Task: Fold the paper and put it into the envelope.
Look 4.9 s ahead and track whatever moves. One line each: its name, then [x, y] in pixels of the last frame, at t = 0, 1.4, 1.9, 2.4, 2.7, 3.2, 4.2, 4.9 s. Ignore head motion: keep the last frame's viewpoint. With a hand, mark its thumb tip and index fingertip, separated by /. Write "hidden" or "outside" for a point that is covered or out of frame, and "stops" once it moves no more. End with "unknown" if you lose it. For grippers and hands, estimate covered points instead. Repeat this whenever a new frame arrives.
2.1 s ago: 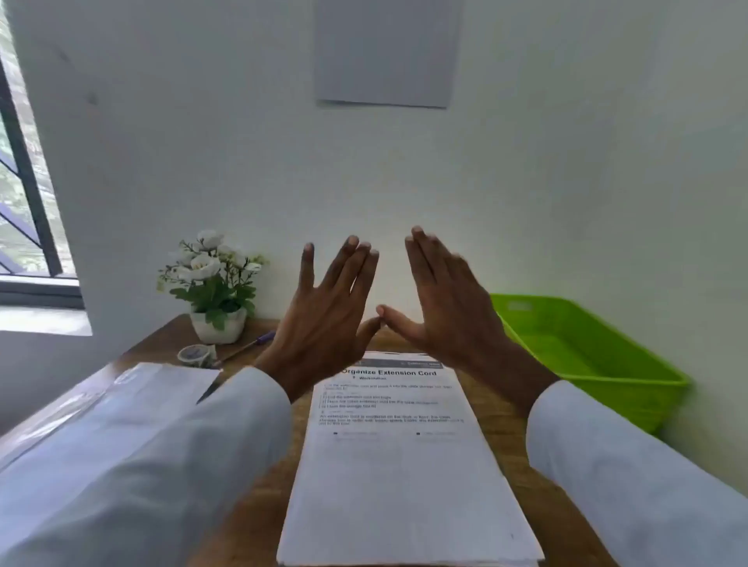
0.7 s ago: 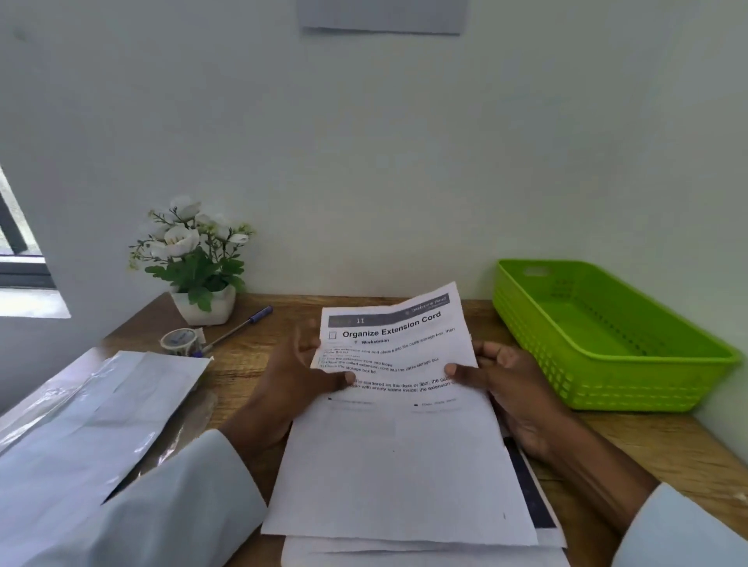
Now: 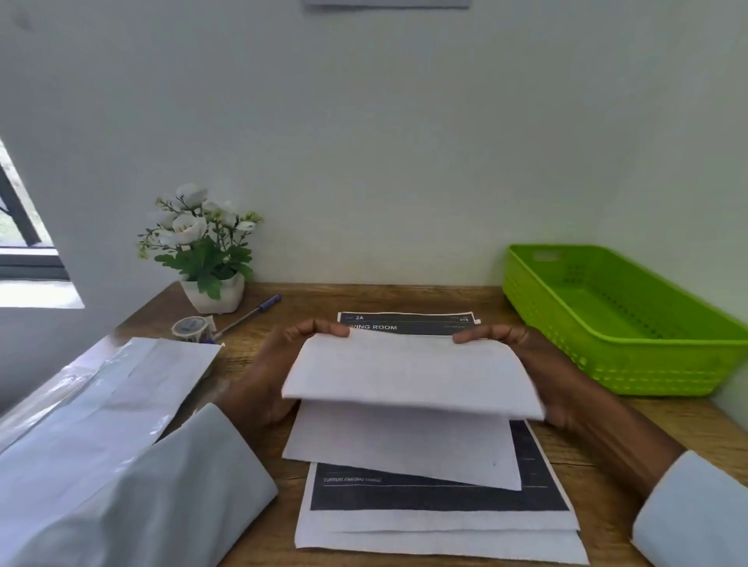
white printed paper sheet: [407, 395] [407, 371] [405, 361] [410, 368] [407, 381] [405, 381] [425, 378] [425, 378]
long white envelope: [99, 423] [99, 423] [99, 423] [99, 423] [99, 423] [99, 423] [170, 428] [179, 423]
left hand: [337, 340]/[350, 334] [369, 353]/[371, 331] [380, 343]/[379, 336] [353, 356]/[344, 317] [379, 375]/[379, 340] [379, 380]/[382, 344] [180, 341]/[152, 325] [157, 330]/[144, 328]
right hand: [464, 348]/[456, 340] [462, 348]/[464, 336] [442, 358]/[442, 343] [467, 364]/[477, 332] [440, 378]/[436, 352] [434, 380]/[428, 361] [193, 360]/[201, 334] [193, 354]/[195, 333]

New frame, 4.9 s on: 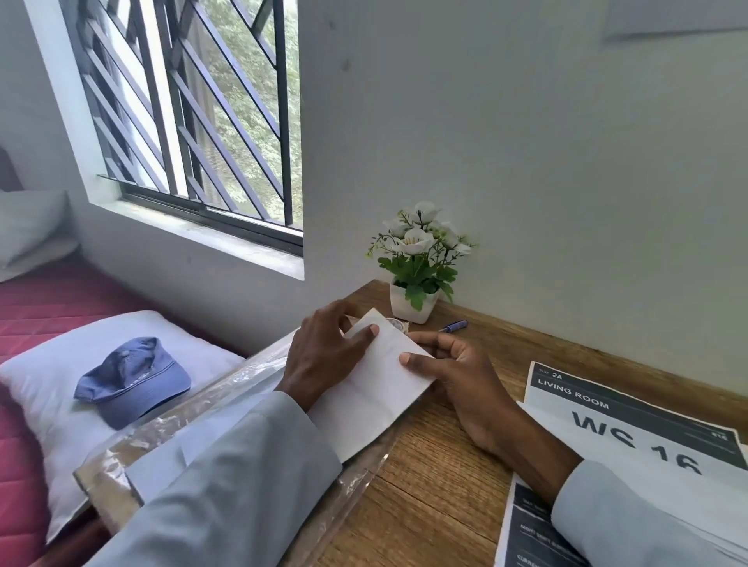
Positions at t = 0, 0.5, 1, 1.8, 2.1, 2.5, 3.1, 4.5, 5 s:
white printed paper sheet: [649, 493] [649, 493] [649, 493] [649, 493] [649, 493] [649, 493] [649, 493] [715, 437] [716, 410]
long white envelope: [351, 403] [365, 398] [514, 413] [536, 403] [537, 401] [543, 400] [579, 398] [517, 350] [490, 337]
left hand: [376, 324]/[366, 318] [408, 301]/[404, 302] [573, 314]/[580, 314] [643, 512]/[615, 347] [634, 495]/[614, 344] [640, 495]/[634, 350] [585, 461]/[586, 336] [512, 420]/[527, 300] [492, 403]/[502, 289]
right hand: [403, 357]/[404, 337] [425, 335]/[424, 313] [582, 363]/[564, 344] [660, 413]/[675, 407] [667, 410]/[668, 394] [649, 414]/[626, 403] [710, 391]/[673, 377] [697, 411]/[692, 395] [728, 394]/[717, 368]

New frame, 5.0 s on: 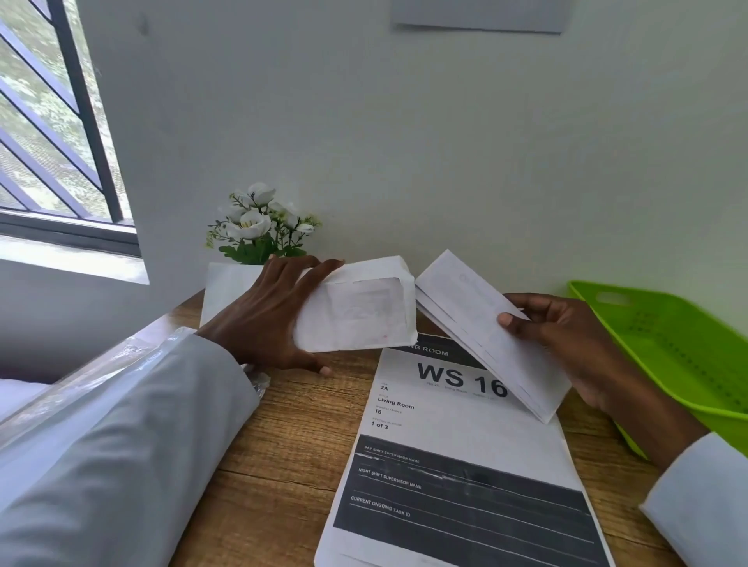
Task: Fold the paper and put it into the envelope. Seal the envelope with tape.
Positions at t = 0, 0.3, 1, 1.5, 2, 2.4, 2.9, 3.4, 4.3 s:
white printed paper sheet: [491, 332] [487, 348] [484, 371] [493, 364] hidden hidden hidden hidden hidden
long white envelope: [313, 307] [319, 310] [340, 319] [352, 322] [362, 323] [369, 329] [375, 331] [384, 313] [474, 433]
left hand: [336, 368]/[336, 262] [342, 372]/[342, 264] [362, 378]/[379, 282] [372, 382]/[389, 283] [387, 384]/[399, 282] [394, 390]/[406, 287] [404, 393]/[413, 287] [416, 380]/[406, 267] [418, 313]/[398, 254]
right hand: [499, 319]/[493, 301] [484, 334]/[476, 316] [478, 352]/[478, 342] [473, 334]/[473, 330] [477, 343]/[466, 332] [482, 347]/[466, 332] [476, 345]/[458, 333] [503, 284]/[468, 308] [470, 308]/[477, 271]

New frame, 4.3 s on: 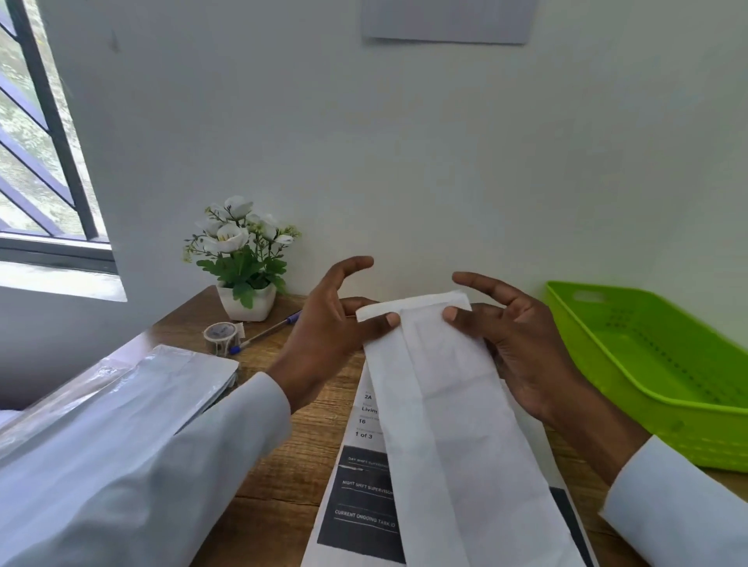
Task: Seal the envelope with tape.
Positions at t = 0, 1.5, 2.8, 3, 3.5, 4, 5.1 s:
long white envelope: [456, 438] [443, 455] [515, 450] [462, 431] [446, 443] [450, 464] [439, 448]
left hand: [396, 320]/[375, 263] [417, 324]/[411, 319] [393, 286]/[419, 312] [370, 278]/[380, 296] [395, 323]/[389, 315] [418, 341]/[412, 332] [375, 310]/[393, 311]
right hand: [447, 314]/[453, 276] [425, 325]/[428, 322] [438, 320]/[467, 336] [453, 321]/[443, 314] [443, 325]/[436, 315] [420, 341]/[425, 336] [461, 333]/[458, 327]

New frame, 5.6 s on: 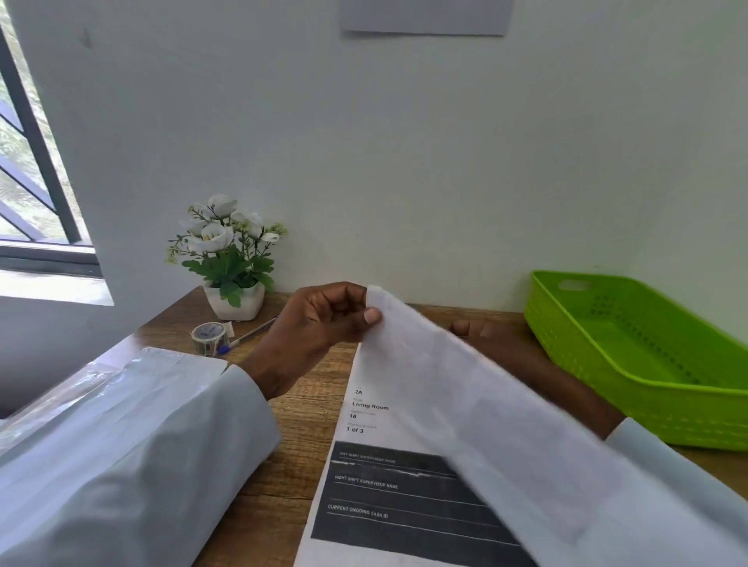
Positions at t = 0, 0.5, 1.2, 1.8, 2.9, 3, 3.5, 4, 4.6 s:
long white envelope: [514, 438] [385, 360] [389, 387] [387, 392] stops
small patterned tape roll: [209, 338] [209, 338] [209, 338] hidden [369, 349] [377, 356] [386, 363] [384, 356] [358, 329]
left hand: [374, 317]/[381, 312] [305, 308]/[307, 312] [304, 364]/[294, 349] [245, 325]/[234, 320] [371, 354]/[380, 338] [376, 357]/[387, 341] [387, 369]/[388, 352] [379, 363]/[380, 348] [351, 342]/[348, 326]
right hand: [429, 348]/[421, 342] [468, 314]/[454, 318] [471, 381]/[478, 351] [423, 343]/[427, 348] [399, 361]/[399, 344] [402, 357]/[404, 338] [405, 358]/[402, 356] [413, 351]/[411, 353] [417, 346]/[416, 343]

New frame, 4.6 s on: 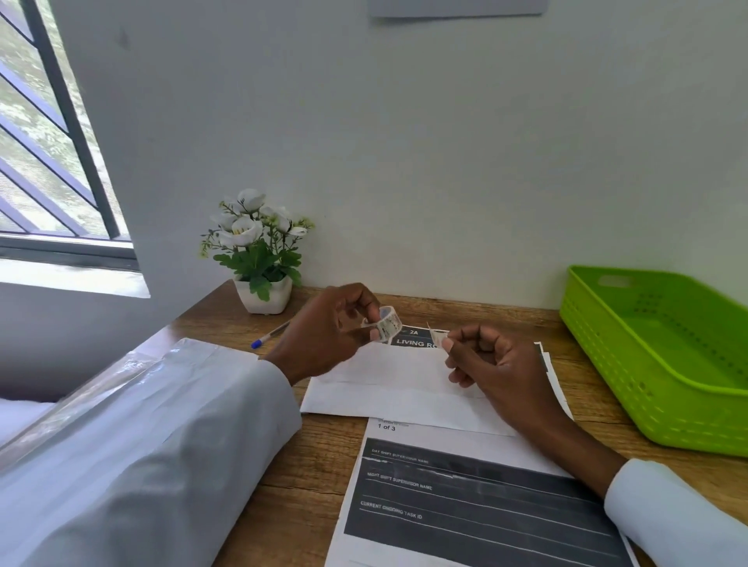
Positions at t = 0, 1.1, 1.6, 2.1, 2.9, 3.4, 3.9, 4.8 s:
long white envelope: [411, 386] [411, 386] [411, 386] [411, 386] [411, 386] [423, 391] [425, 392] [432, 389]
small patterned tape roll: [387, 324] hidden [249, 324] stops
small piece of patterned tape: [437, 338] [440, 344] [449, 347] [452, 344] [504, 346] [502, 361] [499, 363] [500, 353]
left hand: [379, 337]/[377, 321] [269, 310]/[263, 295] [457, 352]/[452, 357] [443, 342]/[454, 357] [494, 373]/[479, 347] [481, 362]/[479, 355] [491, 353]/[474, 355] [487, 341]/[480, 350]
right hand: [448, 343]/[446, 340] [446, 347]/[445, 337] [457, 355]/[458, 338] [465, 351]/[468, 329] [507, 348]/[507, 336] [505, 361]/[510, 335] [504, 361]/[515, 325] [498, 367]/[505, 343]

